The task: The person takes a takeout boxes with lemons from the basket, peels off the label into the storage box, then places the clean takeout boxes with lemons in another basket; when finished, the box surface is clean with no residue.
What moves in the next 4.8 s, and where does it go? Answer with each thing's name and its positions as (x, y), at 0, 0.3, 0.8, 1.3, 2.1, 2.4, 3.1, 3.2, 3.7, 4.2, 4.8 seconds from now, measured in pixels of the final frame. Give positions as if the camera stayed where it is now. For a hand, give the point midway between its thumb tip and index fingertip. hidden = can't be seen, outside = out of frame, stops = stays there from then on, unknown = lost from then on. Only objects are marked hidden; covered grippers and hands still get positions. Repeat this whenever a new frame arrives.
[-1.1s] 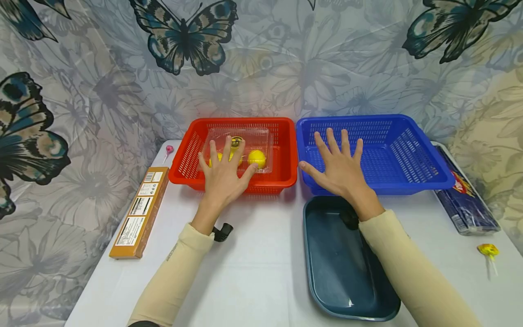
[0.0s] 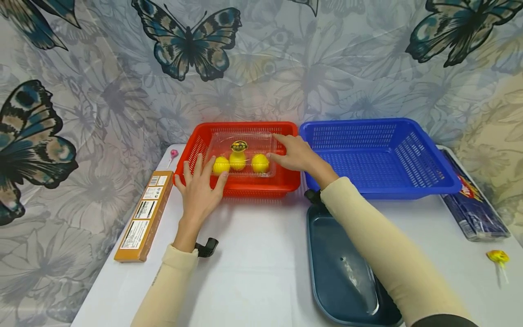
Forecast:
left hand: (226, 164) (217, 167) (200, 172) (196, 172) stops
right hand: (278, 146) (273, 144) (271, 144) (270, 145) (265, 140) (264, 134) (265, 141) (264, 142) (264, 141) (264, 144) (263, 138)

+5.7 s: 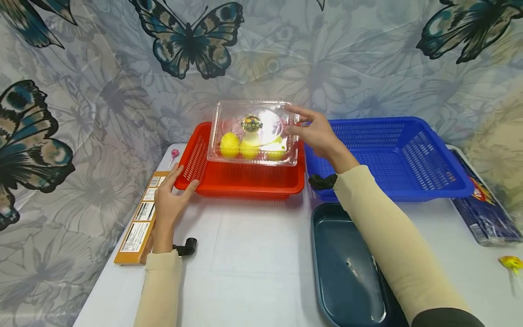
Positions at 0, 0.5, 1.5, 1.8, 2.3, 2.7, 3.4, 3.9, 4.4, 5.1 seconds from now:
clear plastic box with lemons: (254, 134) (284, 135) (341, 186) (349, 205) (347, 217) (310, 219) (256, 233) (256, 238) stops
round black and gold label sticker: (251, 124) (281, 125) (339, 175) (345, 194) (343, 207) (306, 208) (251, 223) (250, 229) stops
left hand: (196, 173) (197, 174) (197, 174) (196, 173) (196, 173) (196, 173) (201, 177) (202, 179) (202, 178) (220, 179)
right hand: (292, 118) (330, 117) (401, 168) (409, 188) (404, 200) (362, 197) (300, 213) (295, 225) (295, 227) (310, 195)

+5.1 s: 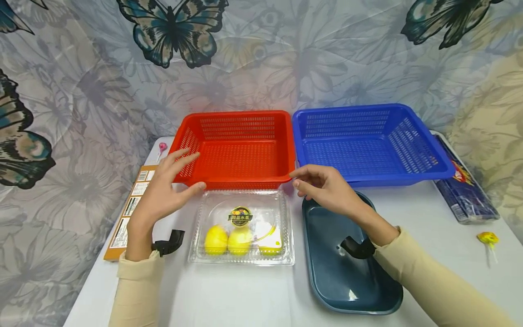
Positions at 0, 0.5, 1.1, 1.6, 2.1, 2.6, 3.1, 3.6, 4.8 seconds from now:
round black and gold label sticker: (240, 216) (240, 216) (240, 216) (240, 216) (241, 217) (241, 218) (250, 214) (304, 203) (333, 220)
left hand: (209, 171) (237, 211) (228, 213) (228, 213) (229, 213) (230, 213) (231, 212) (233, 210) unknown
right hand: (299, 183) (278, 195) (252, 210) (247, 215) (247, 218) (248, 221) (252, 209) (311, 199) (340, 218)

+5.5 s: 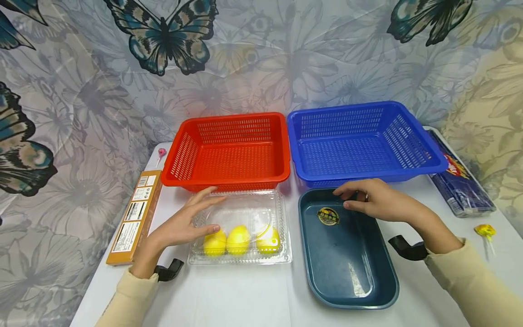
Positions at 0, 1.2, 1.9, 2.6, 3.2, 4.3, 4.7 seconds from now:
clear plastic box with lemons: (240, 227) (240, 228) (238, 230) (233, 229) (235, 179) (309, 123) (331, 118)
left hand: (230, 214) (213, 214) (210, 213) (199, 206) (196, 161) (275, 108) (301, 101)
right hand: (347, 202) (424, 146) (422, 150) unknown

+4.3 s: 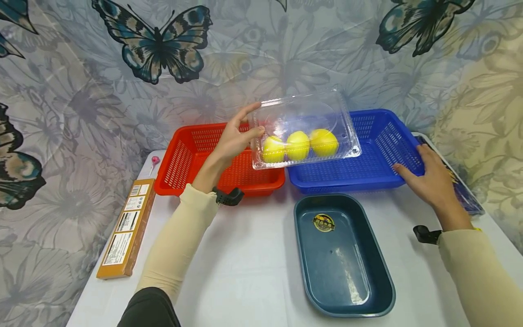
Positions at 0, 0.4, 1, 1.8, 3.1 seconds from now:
clear plastic box with lemons: (303, 130) (324, 125) (337, 129) (344, 134) (342, 142)
left hand: (269, 115) (294, 109) (314, 111) (323, 117) (323, 131)

